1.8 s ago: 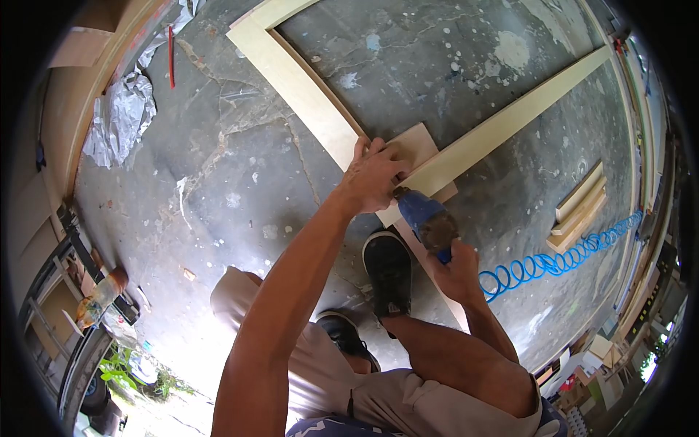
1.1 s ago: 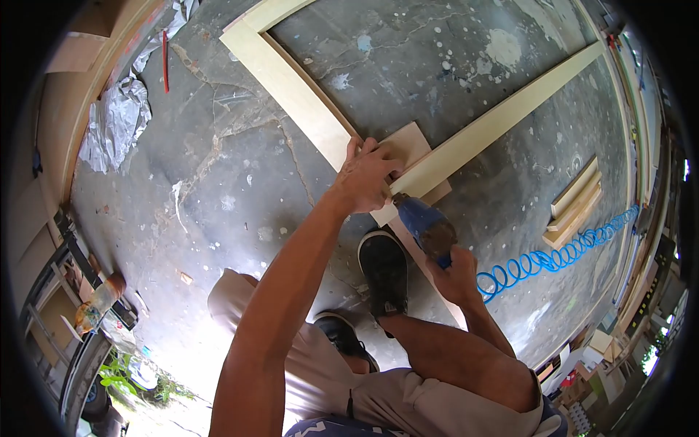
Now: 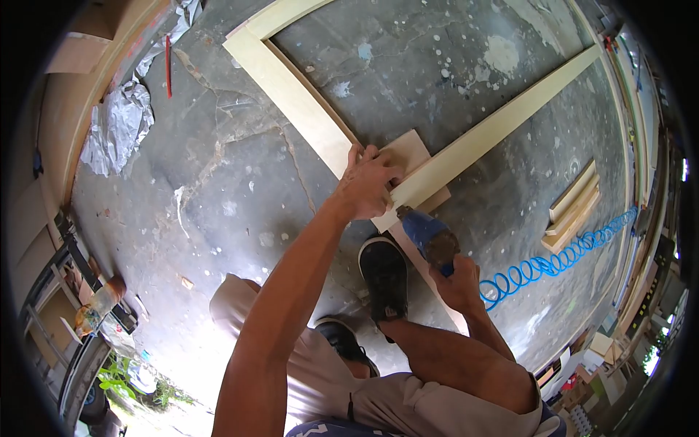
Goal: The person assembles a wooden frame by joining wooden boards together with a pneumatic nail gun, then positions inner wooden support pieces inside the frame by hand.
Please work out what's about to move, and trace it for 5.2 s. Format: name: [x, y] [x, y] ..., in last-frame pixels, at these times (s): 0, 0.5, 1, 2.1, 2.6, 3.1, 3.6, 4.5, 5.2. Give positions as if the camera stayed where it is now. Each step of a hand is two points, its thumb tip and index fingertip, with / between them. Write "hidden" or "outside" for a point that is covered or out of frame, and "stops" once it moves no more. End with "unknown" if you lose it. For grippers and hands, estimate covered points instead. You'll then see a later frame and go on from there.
blue pneumatic nail gun: [431, 239] [442, 234] [473, 231] [302, 30] [302, 39] [325, 44] [319, 47] [312, 54] [309, 56]
narrow rectangular pale wooden frame: [507, 118] [507, 118] [520, 104] [528, 31] [522, 27] [519, 21] [522, 21] [514, 18] [514, 21]
left hand: [381, 205]/[394, 188] [367, 168]/[376, 144] [258, 41]/[241, 39] [284, 61]/[251, 74] [279, 59]/[247, 73] [275, 58]/[247, 71] [274, 59]/[251, 66] stops
right hand: [430, 269]/[442, 264] [437, 266]/[450, 264] [463, 257]/[468, 254] [302, 54]/[309, 47] [305, 60]/[307, 53] [325, 75]/[331, 74] [320, 79]/[329, 76] [312, 86]/[320, 88] [310, 89]/[315, 87]

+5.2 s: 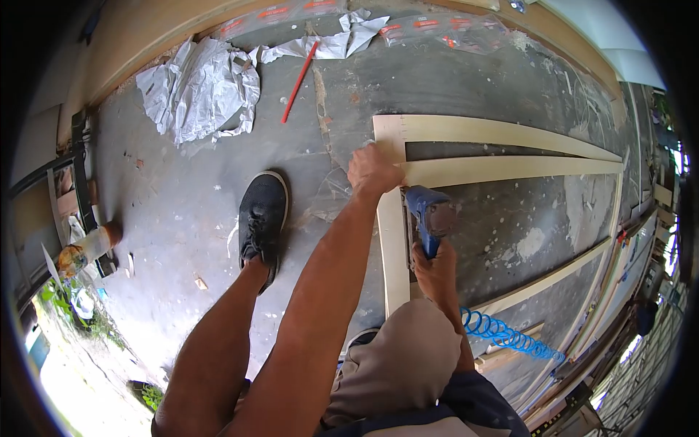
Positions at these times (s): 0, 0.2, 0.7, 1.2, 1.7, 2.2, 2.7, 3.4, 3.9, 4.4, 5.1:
blue pneumatic nail gun: [430, 216] [429, 217] [436, 197] [430, 193] [427, 193] [433, 203] [430, 201] [430, 209] [432, 209] [462, 369] outside
narrow rectangular pale wooden frame: [550, 279] [551, 281] [553, 278] [549, 271] [550, 268] [549, 271] [548, 271] [548, 271] [549, 275] [549, 295] [513, 250]
left hand: [405, 184]/[380, 161] [406, 184]/[380, 161] [399, 194]/[371, 167] [393, 194]/[372, 172] [393, 195]/[372, 172] [397, 194]/[373, 171] [391, 194]/[371, 171] [396, 193]/[371, 170] [400, 191]/[373, 170] [396, 188]/[362, 163] [349, 335]/[340, 312]
right hand: [415, 245]/[418, 246] [416, 244]/[419, 240] [421, 228]/[422, 228] [413, 224]/[417, 222] [412, 222]/[415, 222] [417, 234]/[420, 235] [415, 231]/[418, 232] [416, 240]/[419, 245] [416, 238]/[420, 240] [445, 386]/[458, 377] outside

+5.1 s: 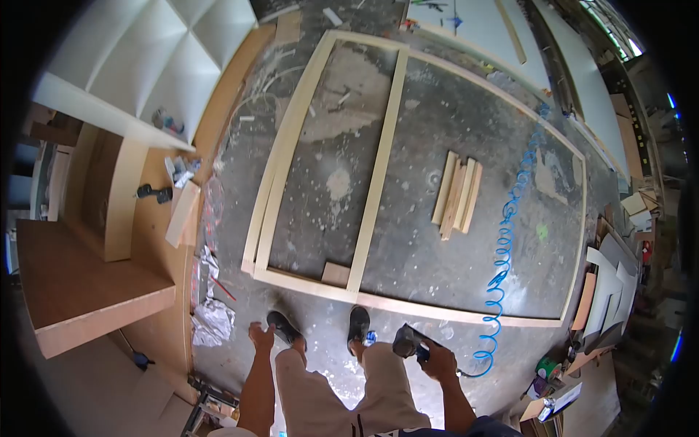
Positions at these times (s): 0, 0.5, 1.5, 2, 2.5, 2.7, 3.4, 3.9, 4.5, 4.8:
blue pneumatic nail gun: [411, 343] [509, 271] [481, 21] [448, 28] [428, 46] [423, 46] [415, 41] [414, 47] stops
left hand: [273, 326]/[259, 324] [309, 311]/[292, 307] [433, 65]/[419, 69] [427, 58]/[417, 59] [411, 58]/[398, 51] [409, 55]/[398, 51] [408, 54]/[399, 52] [407, 53]/[393, 47] stops
right hand: [418, 360]/[424, 340] [519, 294]/[522, 277] [496, 25]/[485, 19] [460, 29]/[454, 26] [436, 48]/[433, 44] [431, 48]/[428, 46] [422, 44]/[422, 43] [421, 49]/[421, 48] stops

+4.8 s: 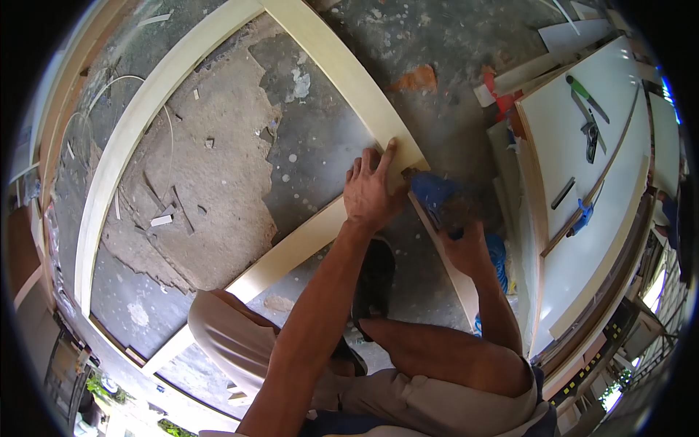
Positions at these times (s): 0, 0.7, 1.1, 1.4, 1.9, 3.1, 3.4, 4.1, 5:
right hand: [441, 230]/[446, 218] [441, 234]/[446, 224] [433, 221]/[438, 212] [433, 222]/[438, 212] [431, 224]/[437, 212] [431, 225]/[435, 209] [433, 229]/[437, 219] [431, 232]/[441, 228] [436, 238]/[439, 222]

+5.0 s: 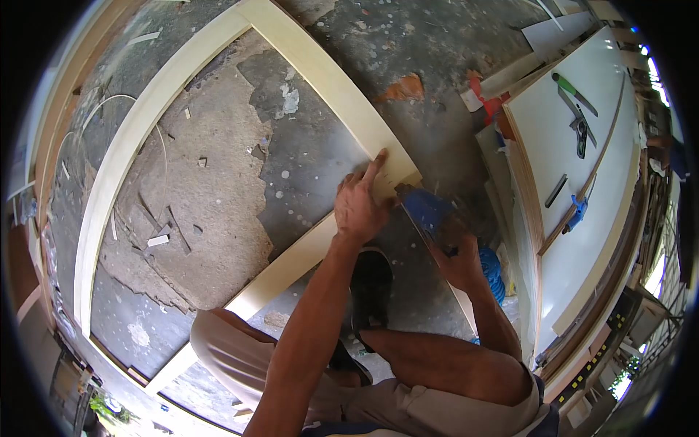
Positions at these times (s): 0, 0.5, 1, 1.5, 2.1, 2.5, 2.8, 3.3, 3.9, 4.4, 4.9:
blue pneumatic nail gun: [435, 219] [426, 216] [426, 216] [431, 222] [429, 220] [456, 216] [445, 210] [460, 195] [338, 4] outside outside
narrow rectangular pale wooden frame: [256, 294] [256, 294] [256, 294] [256, 294] [256, 294] [256, 294] [255, 299] [266, 290] [269, 285] [271, 282] [290, 269]
left hand: [390, 197]/[382, 152] [393, 198]/[382, 150] [396, 195]/[383, 151] [392, 200]/[384, 151] [391, 199]/[384, 150] [357, 158]/[343, 130] [237, 32]/[216, 19] [245, 27]/[238, 8] [250, 20]/[234, 6] stops
right hand: [431, 246]/[433, 230] [431, 248]/[434, 235] [430, 247]/[435, 241] [432, 255]/[436, 243] [432, 252]/[436, 234] [444, 244]/[453, 240] [437, 236]/[454, 231] [454, 226]/[472, 221] [350, 30]/[357, 37] [270, 6]/[284, 9] outside

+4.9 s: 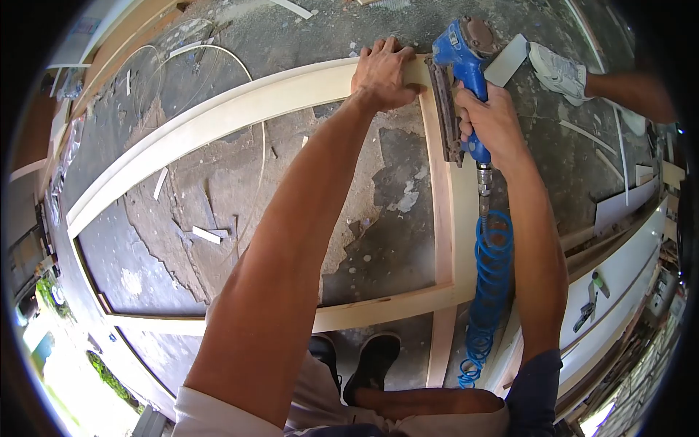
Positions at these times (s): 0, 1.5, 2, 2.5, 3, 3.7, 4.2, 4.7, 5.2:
blue pneumatic nail gun: [461, 74] [472, 97] [468, 100] [477, 96] [466, 90] [477, 85] [461, 79] [460, 78] [493, 127]
right hand: [457, 92]/[461, 104] [461, 114]/[465, 130] [454, 119]/[460, 135] [463, 115]/[470, 123] [451, 112]/[460, 125] [463, 102]/[470, 115] [448, 99]/[455, 115] [449, 99]/[456, 110] [477, 151]/[476, 152]

